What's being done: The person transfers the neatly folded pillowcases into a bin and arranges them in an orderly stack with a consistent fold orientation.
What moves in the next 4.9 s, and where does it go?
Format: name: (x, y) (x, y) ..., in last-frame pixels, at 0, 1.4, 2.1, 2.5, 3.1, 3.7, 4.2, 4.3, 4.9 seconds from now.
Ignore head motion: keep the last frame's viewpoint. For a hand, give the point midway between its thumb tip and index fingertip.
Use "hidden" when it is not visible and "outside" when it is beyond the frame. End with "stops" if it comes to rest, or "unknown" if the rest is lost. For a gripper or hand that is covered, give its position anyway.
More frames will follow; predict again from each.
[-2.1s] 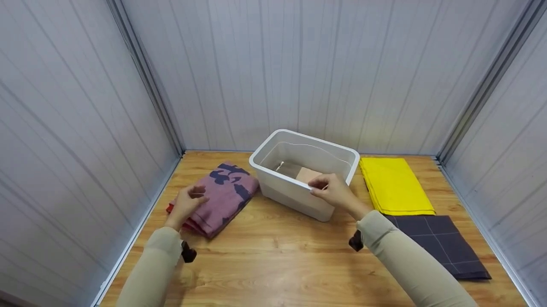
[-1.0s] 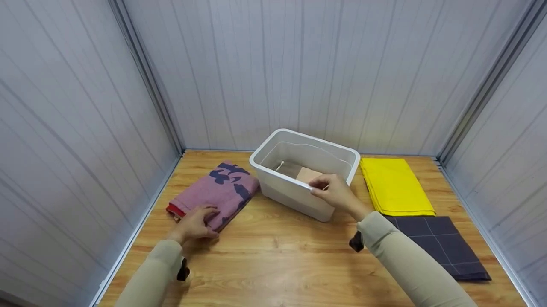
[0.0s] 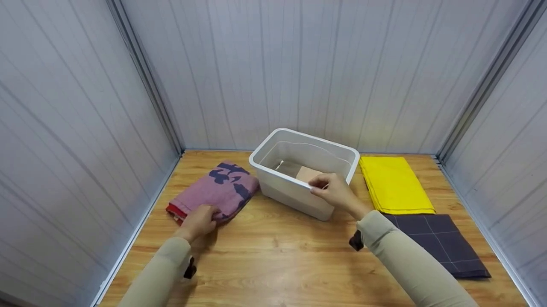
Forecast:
purple patterned pillowcase: (215, 195) (215, 210) (216, 211) (217, 211) (218, 212) (223, 224) stops
left hand: (215, 218) (204, 228) (196, 198) (196, 201) (200, 207) (206, 215) (201, 210) (197, 208) (191, 210)
right hand: (307, 187) (307, 187) (306, 187) (306, 187) (305, 184) (273, 205) (264, 211) (263, 211) (260, 213)

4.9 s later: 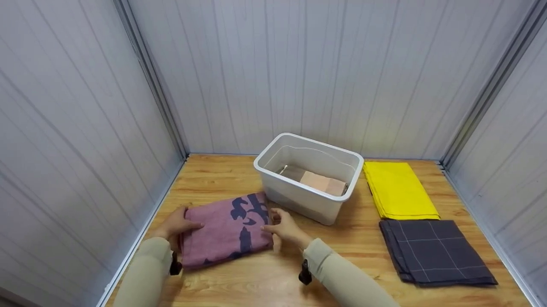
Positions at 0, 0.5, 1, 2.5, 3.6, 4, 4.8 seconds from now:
purple patterned pillowcase: (227, 229) (227, 230) (231, 241) (264, 226) (273, 213) (274, 205) (280, 189)
left hand: (195, 213) (194, 211) (203, 221) (229, 211) (244, 215) (238, 204) (238, 173)
right hand: (264, 217) (264, 220) (263, 224) (289, 202) (297, 192) (302, 187) (317, 176)

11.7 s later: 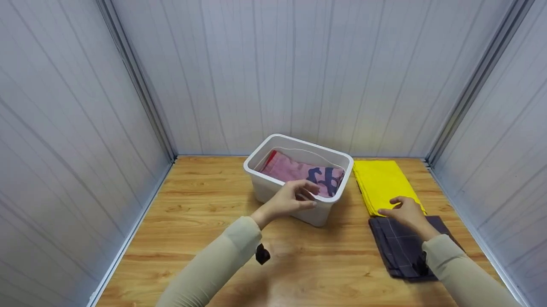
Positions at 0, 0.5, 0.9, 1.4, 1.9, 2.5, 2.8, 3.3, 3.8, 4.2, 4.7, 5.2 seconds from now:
dark gray grid pillowcase: (417, 246) (417, 246) (417, 246) (421, 246) (419, 247) (399, 250) (394, 249) (395, 249) (395, 249) (396, 250) (392, 254) (390, 253)
left hand: (315, 197) (316, 219) (322, 230) (325, 241) (325, 242) (332, 240) (334, 238) (340, 234) (347, 230) (350, 227) (350, 234) (350, 237)
right hand: (383, 205) (379, 218) (377, 225) (378, 227) (383, 227) (365, 229) (361, 223) (386, 217) (403, 223) (404, 224) (404, 223) (399, 220)

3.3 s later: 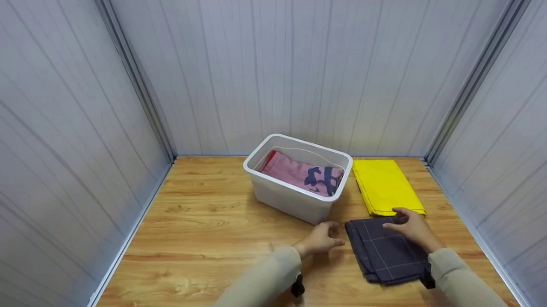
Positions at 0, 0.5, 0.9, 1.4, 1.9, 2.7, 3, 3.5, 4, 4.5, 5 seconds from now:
dark gray grid pillowcase: (394, 248) (394, 248) (395, 249) (391, 253) (390, 252) (380, 234) (377, 229) (373, 225) (366, 224) (354, 220) (341, 214)
left hand: (339, 233) (347, 229) (349, 226) (350, 233) (350, 236) (348, 234) (347, 233) (343, 228) (337, 227) (324, 220) (311, 209)
right hand: (385, 216) (402, 221) (403, 223) (404, 222) (399, 219) (396, 201) (396, 197) (394, 195) (391, 196) (383, 196) (372, 195)

